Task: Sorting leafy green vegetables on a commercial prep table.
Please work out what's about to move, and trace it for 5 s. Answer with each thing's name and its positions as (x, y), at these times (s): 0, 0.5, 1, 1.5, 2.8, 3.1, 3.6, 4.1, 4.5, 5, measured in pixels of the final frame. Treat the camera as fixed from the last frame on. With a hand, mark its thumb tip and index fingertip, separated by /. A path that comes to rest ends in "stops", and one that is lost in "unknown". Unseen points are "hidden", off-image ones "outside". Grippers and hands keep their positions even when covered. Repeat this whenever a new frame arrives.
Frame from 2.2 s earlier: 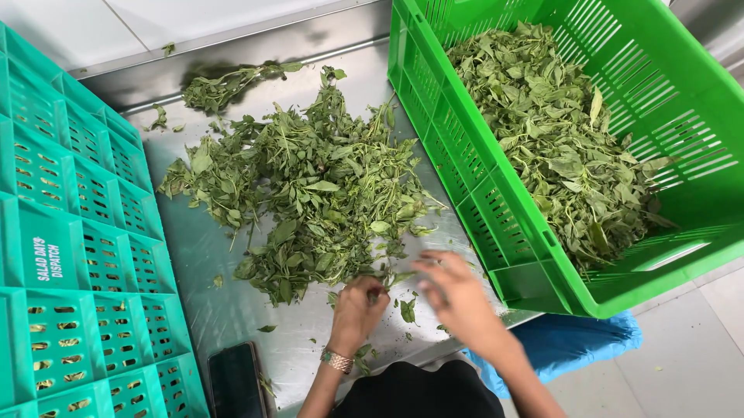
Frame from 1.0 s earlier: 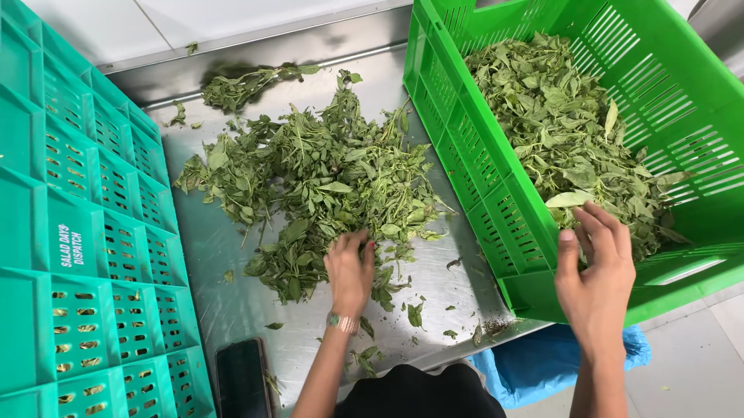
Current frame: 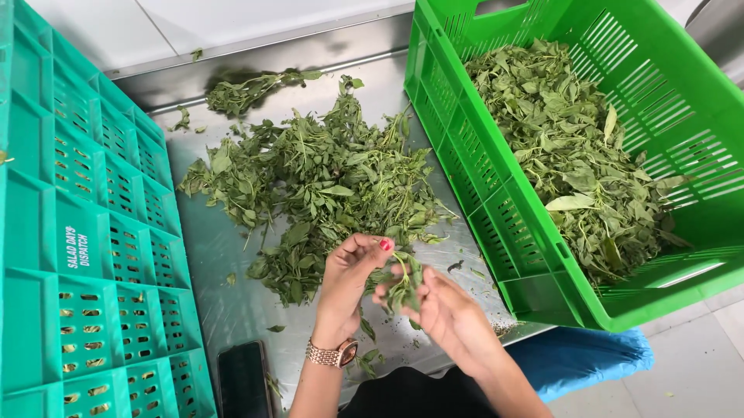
small leafy sprig: (402, 284) (424, 279) (420, 287) (428, 286) (419, 308) (413, 301) (410, 306) (409, 301) (407, 294) (411, 319)
left hand: (385, 248)/(387, 246) (383, 250)/(380, 251) (395, 280)/(412, 285) (419, 308)/(427, 300) (377, 292)/(373, 281) (381, 292)/(378, 281) (404, 303)/(403, 281) (405, 300)/(407, 281) (397, 297)/(399, 278) (401, 293)/(401, 281)
right hand: (430, 269)/(403, 266) (422, 303)/(438, 260) (430, 295)/(433, 275) (443, 298)/(442, 274) (449, 329)/(438, 293) (446, 312)/(442, 279) (420, 316)/(422, 301) (414, 316)/(418, 304) (410, 315)/(408, 306) (422, 308)/(426, 305)

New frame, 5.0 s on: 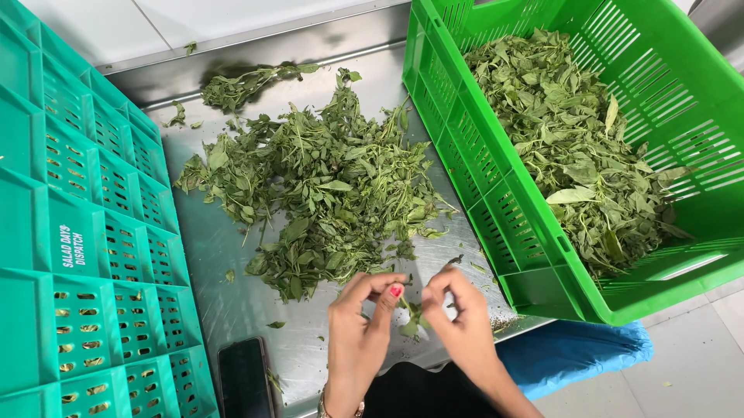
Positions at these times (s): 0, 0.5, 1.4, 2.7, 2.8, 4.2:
small leafy sprig: (410, 316) (408, 307) (400, 316) (426, 308) (428, 316) (385, 290)
left hand: (399, 290)/(400, 278) (401, 294)/(405, 279) (385, 304)/(389, 309) (419, 325)/(428, 288) (430, 327)/(434, 291) (363, 290)/(371, 277)
right hand: (421, 305)/(425, 302) (410, 305)/(405, 301) (408, 323)/(412, 338) (436, 323)/(435, 315) (444, 326)/(445, 319) (400, 297)/(395, 281)

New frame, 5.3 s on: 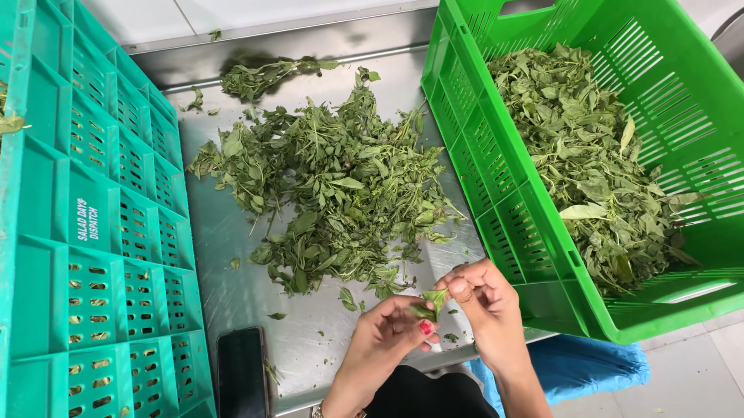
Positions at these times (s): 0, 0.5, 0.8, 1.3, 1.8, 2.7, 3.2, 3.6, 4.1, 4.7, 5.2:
small leafy sprig: (431, 304) (422, 303) (416, 305) (607, 223) hidden hidden hidden hidden hidden hidden hidden
large leafy sprig with thick stem: hidden hidden hidden hidden (330, 183) (389, 269) (398, 320) (392, 324) (378, 338) (368, 338) (419, 331)
small bunch of green leaves: hidden hidden hidden hidden hidden hidden hidden hidden (432, 325) (465, 307) (462, 312)
left hand: (425, 326)/(428, 310) (410, 320)/(403, 311) (400, 315)/(390, 316) (342, 252)/(344, 248) (324, 194)/(318, 184) (383, 281)/(380, 263) (392, 287)/(403, 287) (397, 289)/(400, 292) (392, 293)/(396, 293) (371, 290)/(376, 295) (384, 295)/(386, 292)
right hand: (455, 283)/(454, 285) (464, 287)/(469, 286) (453, 287)/(456, 288) (616, 243)/(623, 253) (602, 252)/(606, 256) (426, 280)/(427, 270) (415, 300)/(409, 266) (408, 310)/(407, 284) (407, 300)/(408, 313) (445, 279)/(447, 289) (445, 271)/(437, 273)

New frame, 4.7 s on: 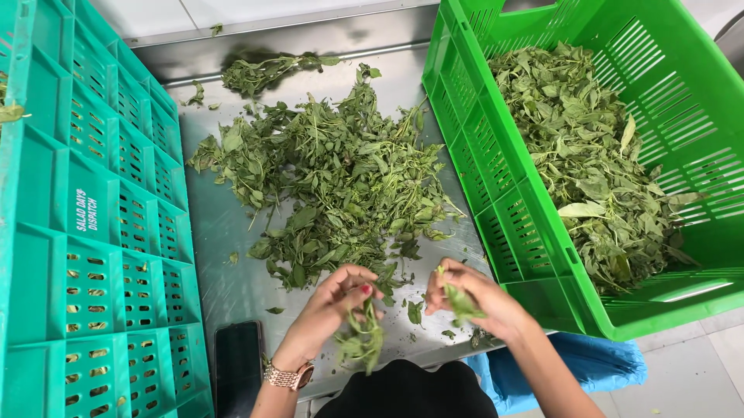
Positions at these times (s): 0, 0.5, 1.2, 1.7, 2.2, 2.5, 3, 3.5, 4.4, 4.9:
large leafy sprig with thick stem: (363, 331) (414, 325) (392, 334) (380, 334) (367, 331) (377, 315) (373, 297) (377, 290) (389, 285) (381, 282)
small bunch of green leaves: (460, 302) (457, 307) (416, 305) (412, 317) (423, 303) (431, 296) (432, 286) (435, 296) (442, 315) (462, 313)
left hand: (366, 284)/(372, 289) (379, 289)/(381, 286) (387, 291)/(395, 292) (378, 294)/(380, 294) (354, 261)/(365, 267) (351, 254)/(363, 257) (350, 252)/(355, 257) (373, 258)/(371, 258) (372, 287)/(381, 287) (363, 268)/(377, 260)
right hand: (440, 274)/(443, 284) (441, 266)/(433, 268) (394, 308)/(392, 309) (391, 308)/(389, 314) (418, 281)/(409, 290) (433, 274)/(426, 275) (440, 280)/(413, 280) (380, 312)/(380, 307) (418, 288)/(429, 305) (445, 278)/(446, 299)

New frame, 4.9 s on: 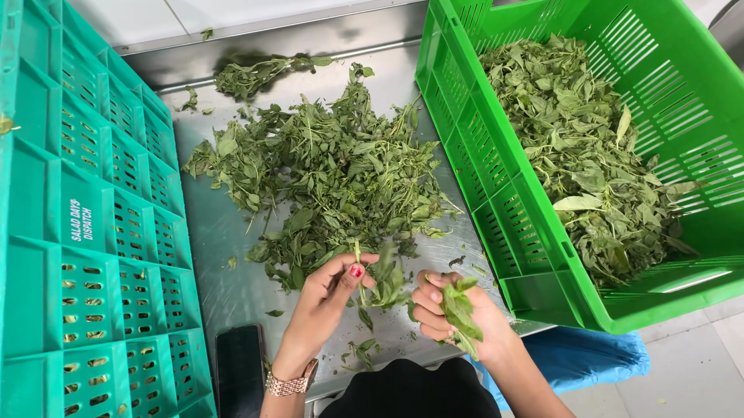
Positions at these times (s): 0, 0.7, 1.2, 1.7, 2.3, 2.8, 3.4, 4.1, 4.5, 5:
large leafy sprig with thick stem: (378, 282) (395, 319) (391, 319) (391, 317) (306, 266) (341, 288) (368, 316) (401, 314) stops
small bunch of green leaves: (459, 311) (432, 280) (407, 310) (400, 311) (372, 367) (431, 291) (438, 299) (444, 322) (439, 321) (445, 313)
left hand: (360, 269)/(373, 260) (382, 279)/(395, 272) (389, 276)/(398, 268) (384, 291)/(389, 276) (293, 252)/(301, 243) (331, 270)/(345, 267) (347, 274)/(362, 277) (413, 312)/(416, 291) (410, 310)/(407, 293) (403, 313)/(405, 295)
right hand: (441, 277)/(443, 297) (403, 280)/(394, 274) (389, 308)/(390, 295) (394, 316)/(399, 306) (384, 350)/(387, 353) (429, 245)/(424, 254) (445, 249)/(433, 261) (455, 271)/(437, 285) (441, 285)/(424, 289) (433, 293)/(421, 291)

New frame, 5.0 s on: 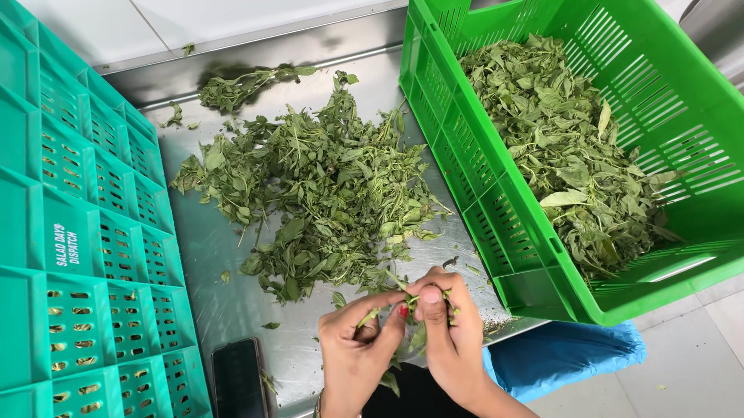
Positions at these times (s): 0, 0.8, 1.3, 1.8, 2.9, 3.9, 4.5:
large leafy sprig with thick stem: (398, 316) (395, 315) (365, 344) (382, 347) (388, 315) (374, 316) (393, 303)
small bunch of green leaves: (439, 311) (434, 318) (625, 220) (572, 194) stops
left hand: (399, 314)/(400, 295) (396, 309)/(388, 298) (374, 295)/(378, 284) (400, 302)/(404, 297) (364, 286)/(373, 303) (336, 287)/(332, 304) (332, 292)/(330, 309)
right hand: (427, 292)/(415, 291) (412, 303)/(407, 297) (664, 220)/(654, 224) (532, 216)/(533, 204) (414, 325)/(405, 311) (394, 329)/(390, 299) (407, 313)/(414, 297)

